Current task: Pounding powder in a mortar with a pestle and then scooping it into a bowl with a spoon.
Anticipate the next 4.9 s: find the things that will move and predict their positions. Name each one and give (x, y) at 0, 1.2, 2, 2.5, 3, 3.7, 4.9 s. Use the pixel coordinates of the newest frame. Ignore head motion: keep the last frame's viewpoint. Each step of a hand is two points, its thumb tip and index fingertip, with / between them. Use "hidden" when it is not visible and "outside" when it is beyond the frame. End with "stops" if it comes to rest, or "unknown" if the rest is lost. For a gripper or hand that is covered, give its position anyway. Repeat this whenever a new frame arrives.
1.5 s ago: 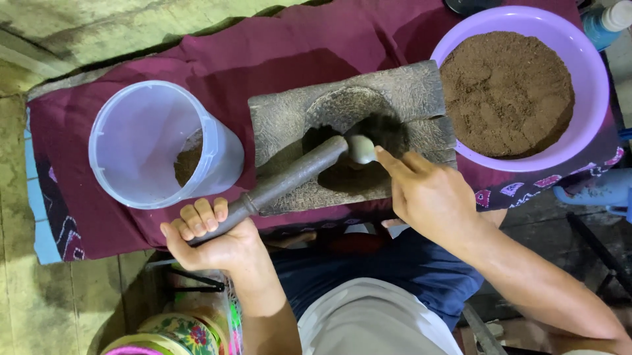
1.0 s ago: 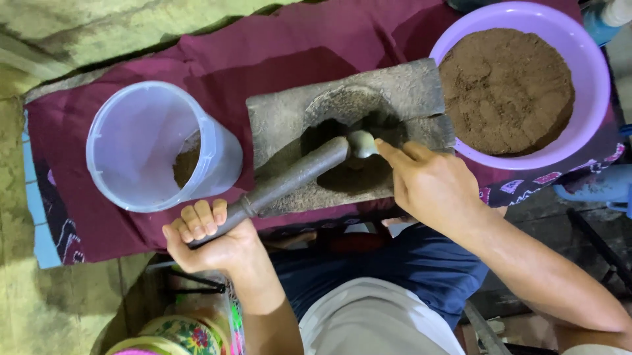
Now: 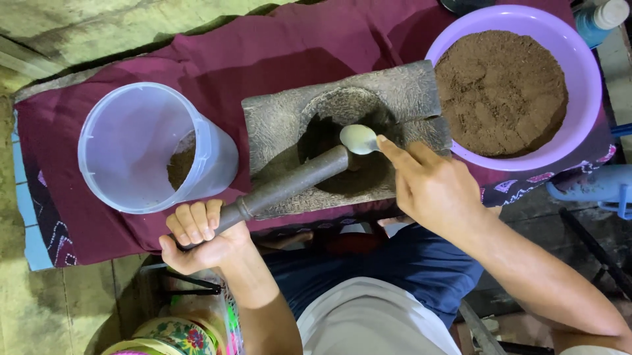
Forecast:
dark gray pestle: (263, 198) (245, 180) (241, 181) (242, 179) (241, 180) stops
metal spoon: (382, 145) (362, 159) (364, 128) (360, 118) (357, 118) (356, 115) (361, 132)
left hand: (158, 240)/(185, 246) (180, 209)/(176, 212) (181, 198)/(175, 215) (180, 201)/(175, 220) (180, 203)/(173, 223) (178, 203)/(173, 223) (176, 210)/(173, 216)
right hand: (405, 164)/(381, 146) (374, 174)/(358, 160) (380, 146)/(363, 129) (377, 137)/(361, 120) (372, 136)/(356, 119) (372, 133)/(356, 118) (378, 130)/(381, 141)

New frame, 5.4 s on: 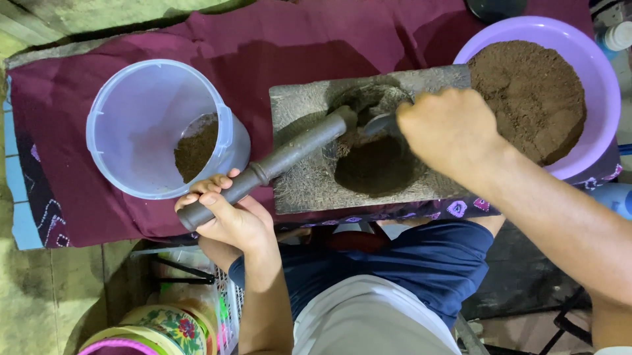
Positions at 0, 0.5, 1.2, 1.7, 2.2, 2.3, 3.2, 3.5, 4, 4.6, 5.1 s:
metal spoon: (398, 117) (391, 114) (389, 130) (383, 127) (390, 117) (392, 113) (393, 137) (393, 116) (392, 100) (387, 121) (394, 103)
right hand: (419, 123)/(422, 134) (408, 120)/(404, 125) (409, 136)/(408, 143) (398, 131)/(396, 135) (411, 119)/(407, 123) (412, 116)/(407, 118) (408, 137)/(405, 139) (413, 115)/(405, 114) (413, 106)/(407, 106) (407, 124)/(402, 122) (420, 108)/(407, 101)

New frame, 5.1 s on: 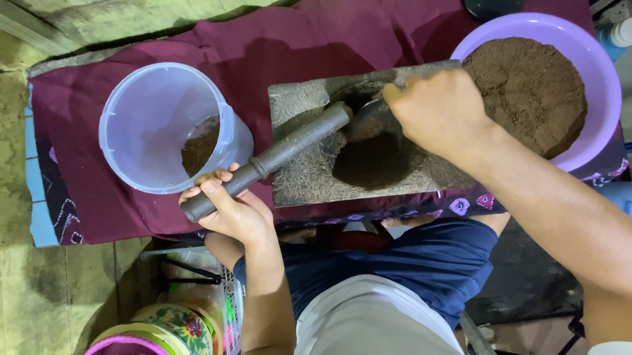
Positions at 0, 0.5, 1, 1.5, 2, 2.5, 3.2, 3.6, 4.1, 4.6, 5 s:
metal spoon: (387, 100) (382, 143) (371, 125) (385, 113) (370, 151) (374, 152) (402, 157) (399, 101) (385, 124) (393, 98) (385, 118)
right hand: (412, 104)/(400, 97) (404, 147)/(403, 149) (389, 123)/(381, 125) (403, 110)/(396, 111) (381, 154)/(380, 153) (391, 156)/(392, 155) (418, 146)/(408, 156) (416, 115)/(411, 115) (402, 132)/(398, 131) (414, 104)/(406, 105) (398, 125)/(386, 124)

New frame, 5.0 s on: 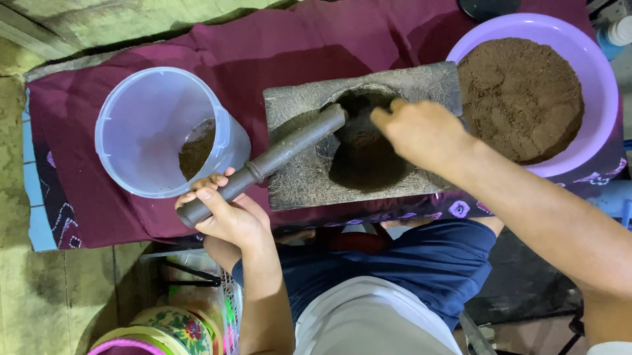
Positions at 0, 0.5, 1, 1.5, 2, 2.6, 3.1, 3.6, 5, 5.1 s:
metal spoon: (380, 120) (390, 121) (388, 132) (380, 119) (384, 102) (376, 136) (376, 115) (379, 123) (382, 100) (377, 123)
right hand: (394, 127)/(381, 126) (407, 128)/(412, 137) (404, 140)/(409, 150) (397, 120)/(396, 123) (416, 99)/(408, 103) (397, 139)/(393, 141) (394, 119)/(388, 123) (394, 123)/(394, 128) (407, 108)/(401, 108) (395, 130)/(391, 134)

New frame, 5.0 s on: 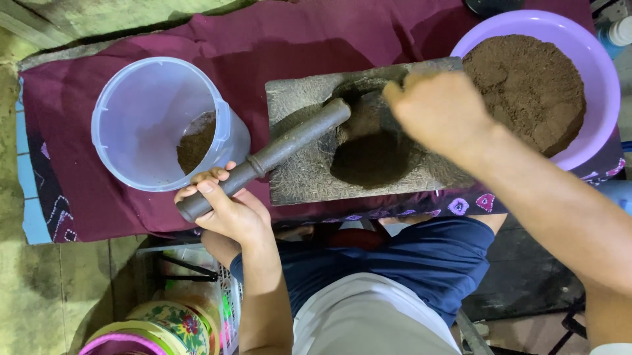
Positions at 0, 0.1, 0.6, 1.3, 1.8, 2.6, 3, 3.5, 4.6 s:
metal spoon: (387, 95) (381, 119) (383, 120) (386, 109) (395, 129) (378, 134) (390, 144) (382, 136) (404, 104)
right hand: (412, 104)/(406, 104) (400, 126)/(396, 130) (408, 120)/(399, 118) (404, 116)/(403, 124) (420, 135)/(416, 130) (405, 137)/(396, 131) (410, 149)/(408, 147) (401, 138)/(403, 136) (419, 111)/(421, 119)

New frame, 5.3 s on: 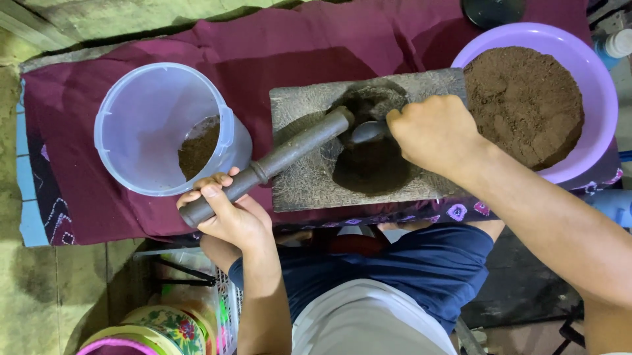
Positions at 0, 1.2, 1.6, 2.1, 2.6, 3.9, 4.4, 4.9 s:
dark gray pestle: (265, 168) (279, 165) (327, 162) (346, 163) (363, 164) (361, 172) (356, 167) (353, 155)
metal spoon: (389, 127) (409, 135) (442, 11) (403, 24) (397, 31) stops
left hand: (206, 184)/(196, 195) (163, 192)/(203, 203) (257, 185)/(305, 184) (327, 143)/(337, 179) (361, 145)/(360, 181) (360, 164)/(348, 195) (352, 155)/(341, 187) (347, 132)/(350, 169)
right hand: (408, 129)/(406, 124) (429, 135)/(422, 140) (466, 40)/(447, 48) (416, 49)/(414, 53) (415, 52)/(410, 58) stops

